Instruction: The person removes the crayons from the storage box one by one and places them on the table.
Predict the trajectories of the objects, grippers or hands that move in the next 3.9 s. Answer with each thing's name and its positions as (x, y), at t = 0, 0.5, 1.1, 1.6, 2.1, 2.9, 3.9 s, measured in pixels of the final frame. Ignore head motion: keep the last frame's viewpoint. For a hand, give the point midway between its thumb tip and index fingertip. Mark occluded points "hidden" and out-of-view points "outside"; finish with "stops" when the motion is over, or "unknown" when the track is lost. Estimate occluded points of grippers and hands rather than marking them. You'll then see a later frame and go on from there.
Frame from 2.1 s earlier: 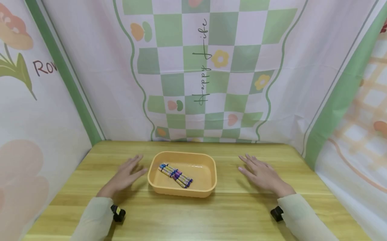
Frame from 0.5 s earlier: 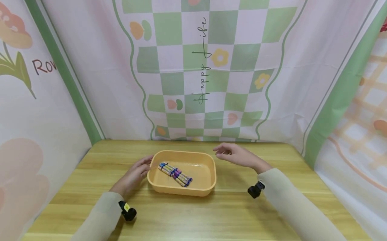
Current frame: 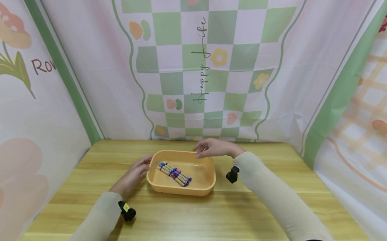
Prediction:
magenta crayon: (184, 175) (184, 175) (184, 175) (184, 174) (197, 161) (226, 165) (230, 170)
right hand: (203, 154) (192, 165) (191, 173) (192, 173) (203, 160) (235, 164) (231, 156)

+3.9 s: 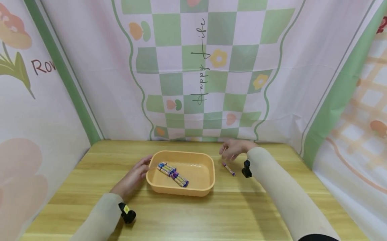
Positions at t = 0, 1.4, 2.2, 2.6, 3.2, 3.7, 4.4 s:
violet crayon: (182, 177) (182, 177) (181, 178) (184, 174) (204, 155) (226, 159) (232, 168)
right hand: (230, 156) (187, 173) (187, 176) (191, 173) (209, 154) (233, 158) (239, 167)

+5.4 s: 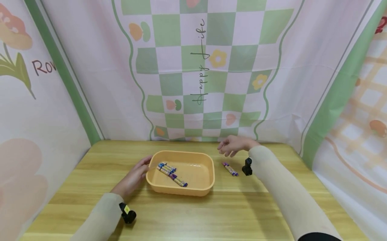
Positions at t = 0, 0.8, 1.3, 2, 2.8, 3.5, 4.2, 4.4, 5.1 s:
dark purple crayon: (180, 180) (180, 180) (180, 180) (180, 180) (197, 156) (233, 162) (234, 169) stops
right hand: (228, 151) (196, 157) (188, 173) (187, 178) (204, 155) (240, 161) (241, 168) (242, 167) (216, 153)

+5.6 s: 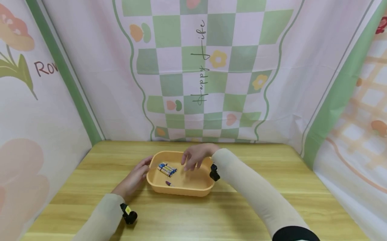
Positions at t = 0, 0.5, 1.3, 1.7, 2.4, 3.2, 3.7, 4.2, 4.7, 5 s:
plum purple crayon: (172, 186) (172, 186) (172, 185) (179, 176) (215, 155) (238, 168) stops
right hand: (192, 167) (183, 180) (183, 186) (186, 175) (222, 155) (246, 168) (246, 168) (237, 153) (209, 149) (192, 154)

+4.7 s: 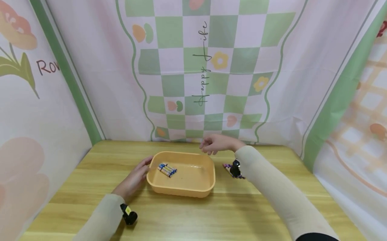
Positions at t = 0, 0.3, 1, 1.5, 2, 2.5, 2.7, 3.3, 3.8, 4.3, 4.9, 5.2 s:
white crayon: (171, 167) (171, 167) (171, 167) (170, 166) (174, 167) (190, 154) (201, 151) (234, 160) (242, 170) stops
right hand: (210, 149) (192, 154) (178, 165) (179, 167) (183, 167) (200, 155) (211, 152) (244, 161) (251, 171) (251, 169) (228, 150) (207, 150)

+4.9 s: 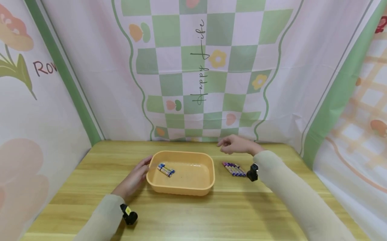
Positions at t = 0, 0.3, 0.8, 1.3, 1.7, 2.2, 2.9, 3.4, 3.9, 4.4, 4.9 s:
blue crayon: (167, 168) (167, 168) (167, 168) (167, 168) (168, 168) (170, 164) (202, 154) (232, 159) (245, 168) stops
right hand: (228, 149) (206, 149) (181, 159) (176, 166) (176, 168) (179, 165) (211, 155) (242, 160) (255, 169) (254, 169) (233, 153)

